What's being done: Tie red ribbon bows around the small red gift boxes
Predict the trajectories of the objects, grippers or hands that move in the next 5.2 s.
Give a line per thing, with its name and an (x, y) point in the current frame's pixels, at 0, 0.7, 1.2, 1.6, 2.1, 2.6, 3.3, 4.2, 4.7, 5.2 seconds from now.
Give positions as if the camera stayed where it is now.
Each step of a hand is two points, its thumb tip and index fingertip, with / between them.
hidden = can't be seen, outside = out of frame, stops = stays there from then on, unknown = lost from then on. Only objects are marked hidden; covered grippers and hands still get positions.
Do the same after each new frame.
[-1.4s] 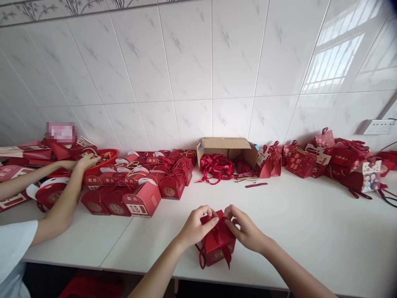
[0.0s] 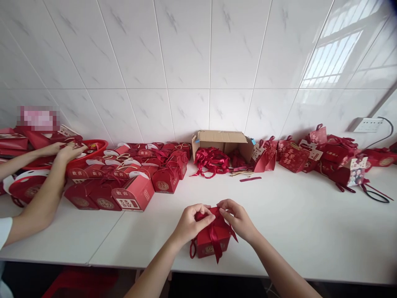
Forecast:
red gift box with bow and cord handles: (212, 235) (213, 237) (212, 237) (213, 234) (214, 235) (213, 234) (314, 179) stops
small red gift box with rounded flaps: (133, 192) (133, 192) (133, 192) (133, 192) (133, 192) (133, 192) (133, 192) (131, 194) (154, 215) (192, 220)
left hand: (215, 217)/(208, 220) (215, 220)/(209, 224) (215, 220)/(205, 224) (216, 225)/(212, 219) (216, 218)/(206, 220) (217, 221)/(207, 222) (186, 217)/(186, 205) (140, 196)/(113, 190) (145, 208)/(144, 200) (183, 210)/(188, 207)
right hand: (221, 209)/(223, 214) (222, 209)/(224, 217) (224, 209)/(225, 216) (224, 207)/(224, 213) (222, 204)/(224, 211) (221, 204)/(223, 212) (258, 201)/(256, 200) (268, 225)/(291, 214) (268, 229)/(280, 217) (234, 210)/(229, 200)

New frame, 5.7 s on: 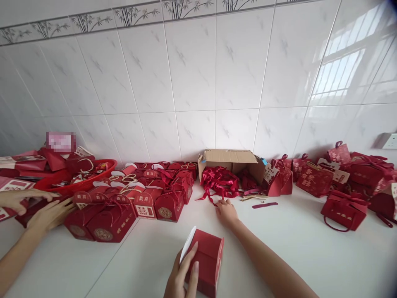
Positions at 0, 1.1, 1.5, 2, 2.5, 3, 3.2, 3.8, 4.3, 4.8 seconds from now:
small red gift box with rounded flaps: (203, 261) (216, 265) (220, 270) (220, 268) (219, 268) (218, 272) (219, 275) (214, 272) (214, 275) (215, 293)
red satin ribbon: (214, 199) (260, 251) (252, 249) (246, 241) (240, 239) (239, 263) (234, 267) (238, 247) (226, 252) (220, 255)
left hand: (194, 265)/(195, 243) (206, 263)/(207, 245) (208, 253)/(213, 240) (215, 258)/(226, 255) (220, 257)/(223, 238) (213, 248)/(219, 254) (214, 237)/(218, 239) (207, 241)/(196, 229) (209, 243)/(198, 233) (201, 252)/(200, 245)
right hand: (218, 209)/(215, 205) (261, 228)/(257, 230) (253, 259)/(246, 256) (250, 257)/(242, 255) (242, 257)/(233, 254) (235, 257)/(232, 246) (230, 245)/(225, 236) (233, 226)/(232, 228) (208, 249)/(212, 254) (206, 251)/(210, 258)

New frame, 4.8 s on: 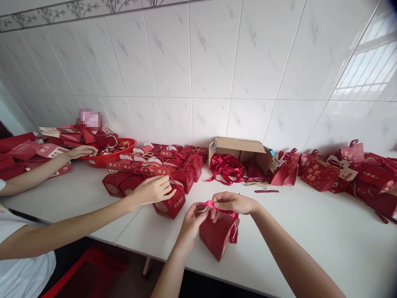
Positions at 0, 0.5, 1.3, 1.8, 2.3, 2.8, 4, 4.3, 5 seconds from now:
red satin ribbon: (223, 212) (229, 217) (232, 223) (219, 217) (220, 218) (220, 216) (222, 218) (222, 215) (223, 218)
left hand: (208, 210)/(208, 206) (201, 209)/(202, 212) (206, 216)/(206, 217) (190, 217)/(187, 221) (192, 228)/(190, 242) (199, 205)/(202, 200) (192, 212)/(192, 212) (190, 209)/(188, 212) (193, 220)/(195, 219)
right hand: (214, 205)/(216, 211) (214, 210)/(220, 215) (214, 216)/(219, 222) (241, 194)/(238, 205) (246, 225)/(236, 238) (247, 219)/(247, 225) (252, 220)/(258, 226) (259, 218)/(259, 214) (269, 225)/(250, 217)

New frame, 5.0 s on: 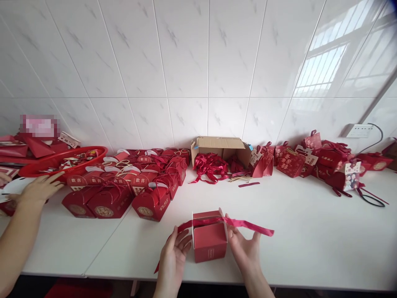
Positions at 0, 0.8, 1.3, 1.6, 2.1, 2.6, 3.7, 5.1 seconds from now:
red satin ribbon: (210, 221) (208, 219) (208, 221) (209, 222) (211, 222) (211, 221) (208, 197) (211, 219)
left hand: (179, 229)/(181, 227) (158, 223)/(156, 221) (187, 187)/(185, 183) (192, 181)/(192, 180) (192, 186)/(189, 182) (193, 185)/(195, 182) (205, 191)/(202, 188) (169, 225)/(177, 214)
right hand: (253, 219)/(236, 214) (251, 206)/(248, 204) (235, 184)/(232, 191) (233, 182)/(230, 191) (234, 181)/(231, 190) (233, 181)/(224, 185) (217, 195)/(207, 199) (252, 221)/(251, 232)

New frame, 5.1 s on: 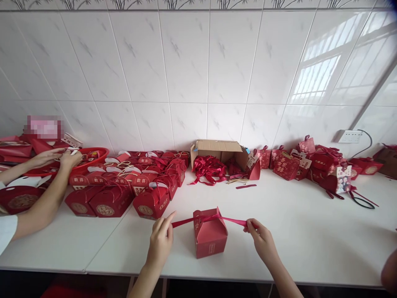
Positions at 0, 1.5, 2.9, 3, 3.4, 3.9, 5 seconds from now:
small red gift box with rounded flaps: (210, 233) (212, 232) (214, 233) (215, 232) (218, 233) (217, 233) (218, 240)
red satin ribbon: (209, 218) (211, 222) (213, 224) (215, 224) (220, 214) (220, 219) (217, 215)
left hand: (169, 224)/(177, 213) (207, 228)/(208, 217) (207, 230)/(199, 218) (205, 226)/(196, 209) (220, 219)/(217, 217) (212, 219)/(209, 212) (214, 180)/(221, 178)
right hand: (248, 220)/(247, 231) (220, 228)/(221, 226) (227, 223)/(240, 233) (231, 219)/(242, 234) (231, 207)/(233, 219) (235, 220)/(235, 223) (226, 193)/(225, 196)

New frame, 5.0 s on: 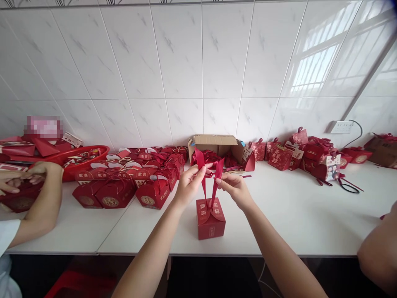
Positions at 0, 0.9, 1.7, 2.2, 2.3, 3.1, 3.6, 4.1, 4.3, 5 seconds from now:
red satin ribbon: (210, 199) (217, 203) (217, 204) (208, 207) (207, 207) (208, 207) (213, 208) (213, 209) (213, 209) (214, 212)
left hand: (206, 168)/(213, 167) (219, 211)/(221, 200) (205, 200)/(204, 193) (198, 203)/(194, 215) (197, 202)/(198, 211) (189, 200)/(189, 209) (195, 205)/(187, 212) (194, 207)/(191, 208) (205, 208)/(206, 206) (210, 213)/(211, 212)
right hand: (217, 180)/(217, 183) (235, 179)/(235, 181) (252, 185)/(253, 187) (229, 193)/(236, 178) (214, 206)/(214, 189) (224, 205)/(221, 195) (231, 204)/(234, 212) (232, 205)/(234, 211) (232, 203)/(230, 209) (220, 218)/(229, 216)

